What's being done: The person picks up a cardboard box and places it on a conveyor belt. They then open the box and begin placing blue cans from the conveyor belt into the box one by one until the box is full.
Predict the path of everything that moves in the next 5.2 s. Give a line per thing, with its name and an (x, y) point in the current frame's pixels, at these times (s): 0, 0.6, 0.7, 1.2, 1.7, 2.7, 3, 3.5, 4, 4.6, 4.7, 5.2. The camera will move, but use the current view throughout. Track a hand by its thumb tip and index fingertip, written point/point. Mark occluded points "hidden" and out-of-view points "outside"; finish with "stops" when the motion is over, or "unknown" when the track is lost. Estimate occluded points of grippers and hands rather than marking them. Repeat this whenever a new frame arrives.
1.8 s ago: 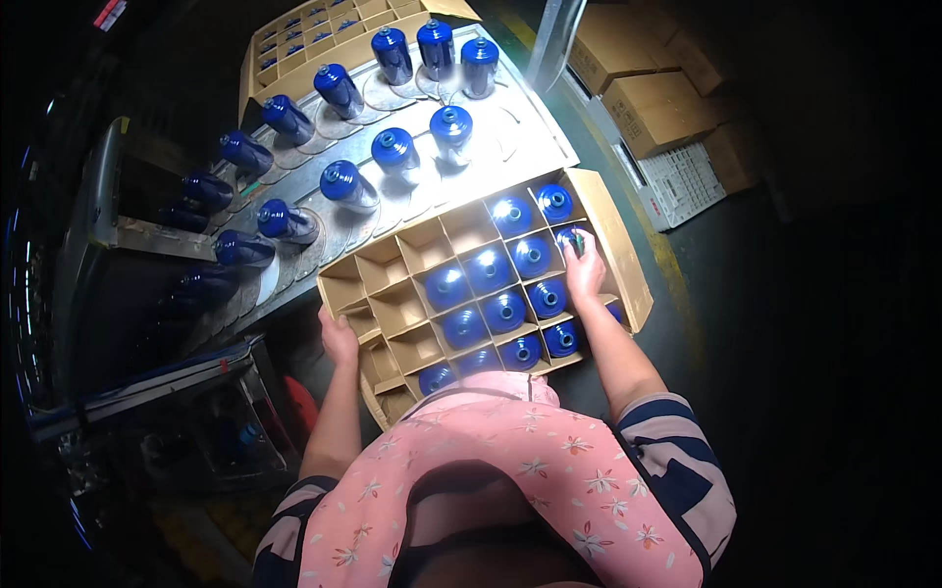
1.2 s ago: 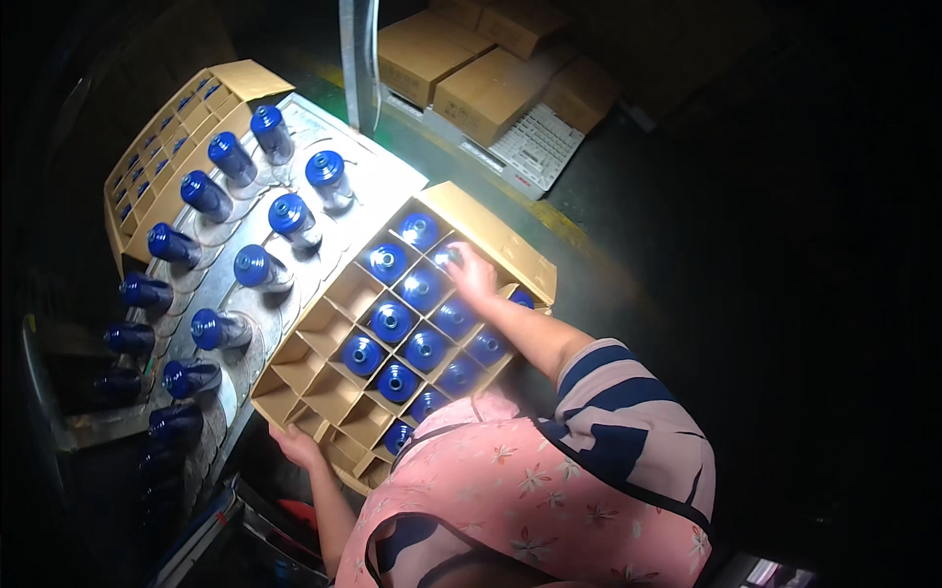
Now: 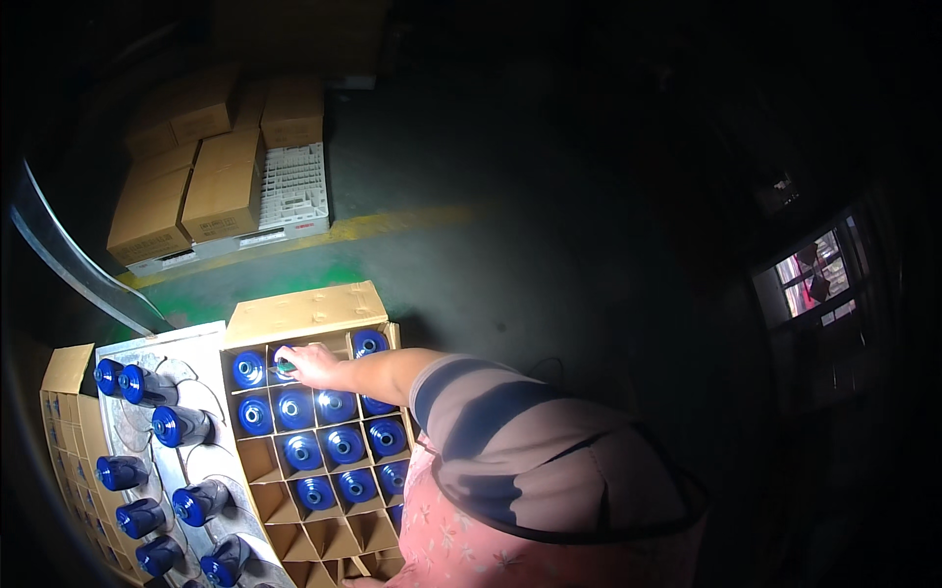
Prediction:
green utility knife: (286, 366) (292, 368) (293, 369) (324, 357) (328, 358) (320, 351) (319, 352) (317, 354) (318, 353) hidden hidden hidden
left hand: (360, 538)/(342, 537) (374, 533)/(362, 528) (379, 537)/(368, 532) (415, 577)/outside outside (331, 584)/outside (428, 571)/(413, 583) (418, 567)/(409, 578) (438, 542)/(425, 545) (439, 513)/(435, 510) (442, 517)/(437, 513) (411, 535)/(389, 536)
right hand: (288, 372)/(282, 357) (292, 377)/(287, 360) (291, 379)/(287, 362) (325, 369)/(315, 353) (325, 370)/(316, 356) (317, 368)/(308, 354) (317, 364)/(308, 349) (315, 369)/(307, 351) (309, 372)/(302, 355) unknown

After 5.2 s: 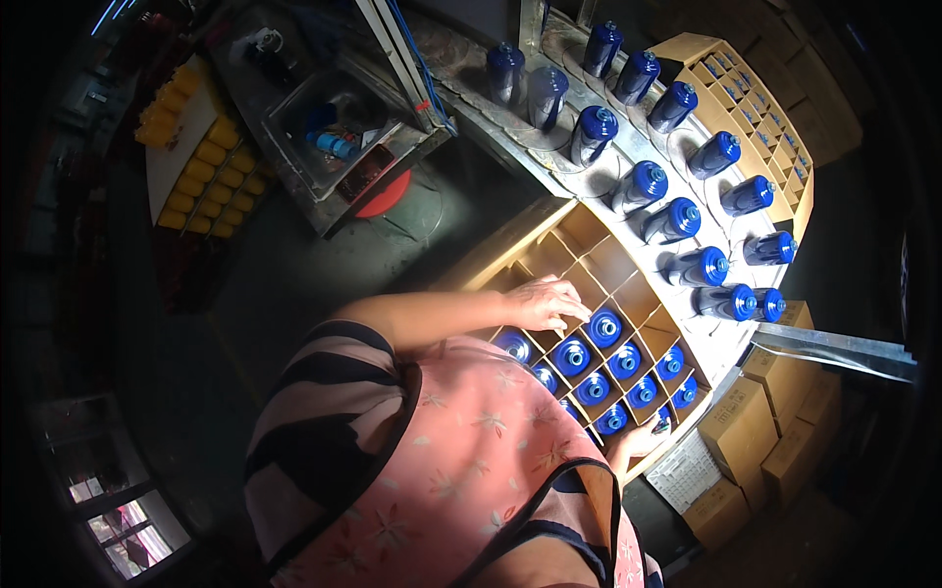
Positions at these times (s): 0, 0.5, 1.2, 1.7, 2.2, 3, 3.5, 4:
blue bottle: (571, 357) (571, 357) (571, 357) (571, 357) (564, 192) (600, 113) (626, 121) (738, 286)
blue bottle: (662, 420) (662, 420) (662, 420) (662, 420) (662, 420) (662, 420) (677, 395) (719, 390)
green utility knife: hidden (660, 420) (635, 409) (647, 409) (647, 414) (657, 412) (662, 410) (719, 430)
left hand: (562, 328)/(584, 322) (565, 338)/(584, 331) (534, 350)/(554, 352) (569, 342)/(587, 335) (519, 171)/(535, 148) (571, 94)/(575, 82) (604, 106)/(605, 93) (552, 191)/(553, 170)

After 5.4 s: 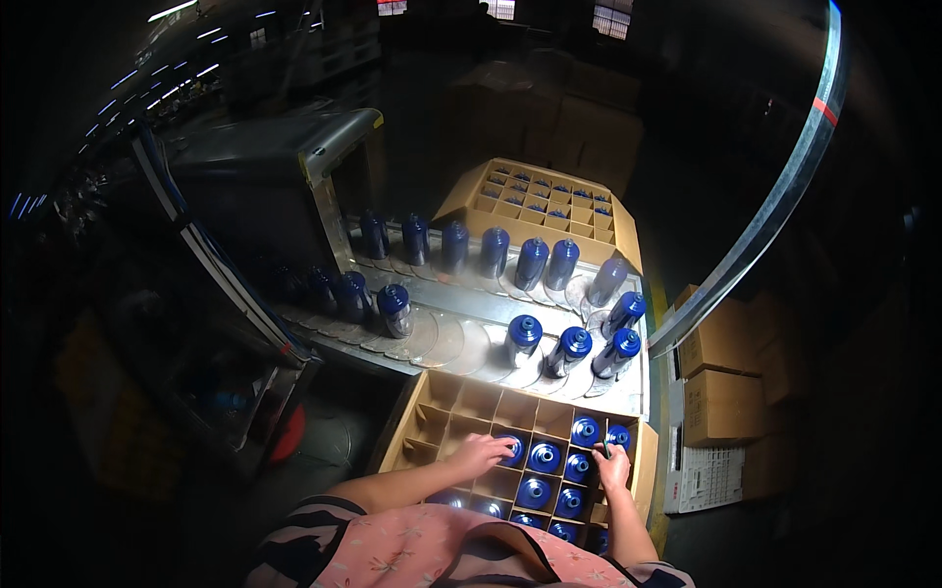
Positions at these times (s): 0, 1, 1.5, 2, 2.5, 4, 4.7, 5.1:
blue bottle: (508, 448) (521, 417) (550, 310) (605, 278) stops
green utility knife: (603, 450) (613, 457) (606, 451) (610, 454) (617, 458) (611, 454) (617, 459) (513, 432)
left hand: (500, 461)/(512, 452) (506, 418)/(514, 401) (542, 308)/(543, 293) (536, 309)/(538, 291) (505, 315)/(501, 300) (478, 311)/(476, 294) (459, 392)/(462, 385) (466, 445)/(465, 428)
right hand: (595, 454)/(598, 448) (601, 463)/(610, 445) (600, 454)/(606, 439) (604, 455)/(611, 440) (614, 462)/(620, 446) (605, 452)/(611, 440) (611, 457)/(618, 447) (534, 410)/(513, 403)

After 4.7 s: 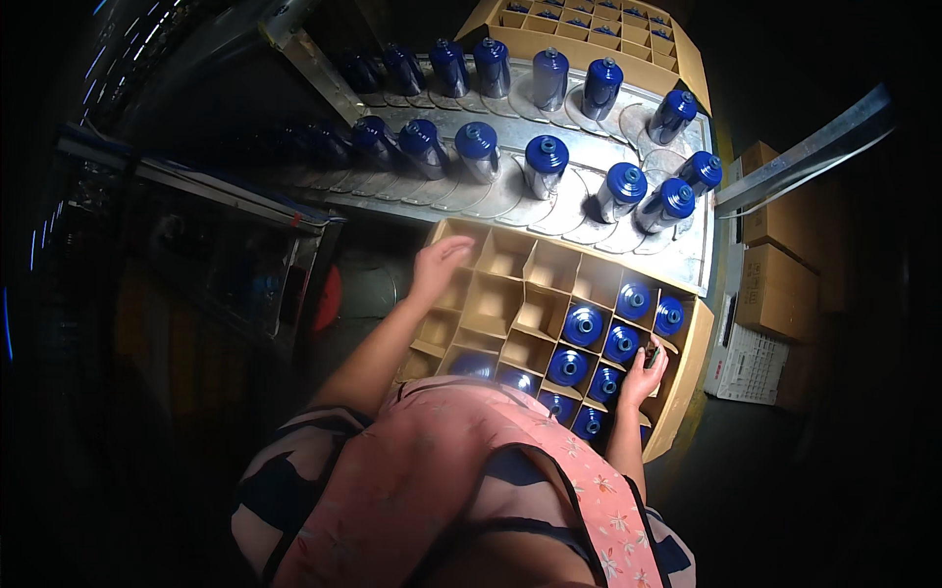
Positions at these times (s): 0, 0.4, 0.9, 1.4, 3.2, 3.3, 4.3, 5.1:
green utility knife: (651, 354) (516, 318) (486, 298) (604, 227) (528, 128) stops
phone in a red case: hidden (295, 292) (295, 292) (295, 292) (295, 292) (295, 292) (293, 283) (333, 252)
left hand: (465, 251)/(469, 241) (464, 324)/(466, 300) (475, 343)/(479, 331) (443, 272)/(424, 245) (321, 307)/(299, 300) (313, 313)/(289, 307) (298, 313)/(271, 299) (309, 289)/(314, 277)
right hand: (645, 350)/(655, 339) (545, 291)/(523, 274) (478, 312)/(473, 304) (606, 256)/(600, 250) (691, 376)/(686, 372) (693, 375)/(686, 372) (678, 362)/(671, 357) (499, 279)/(498, 265)

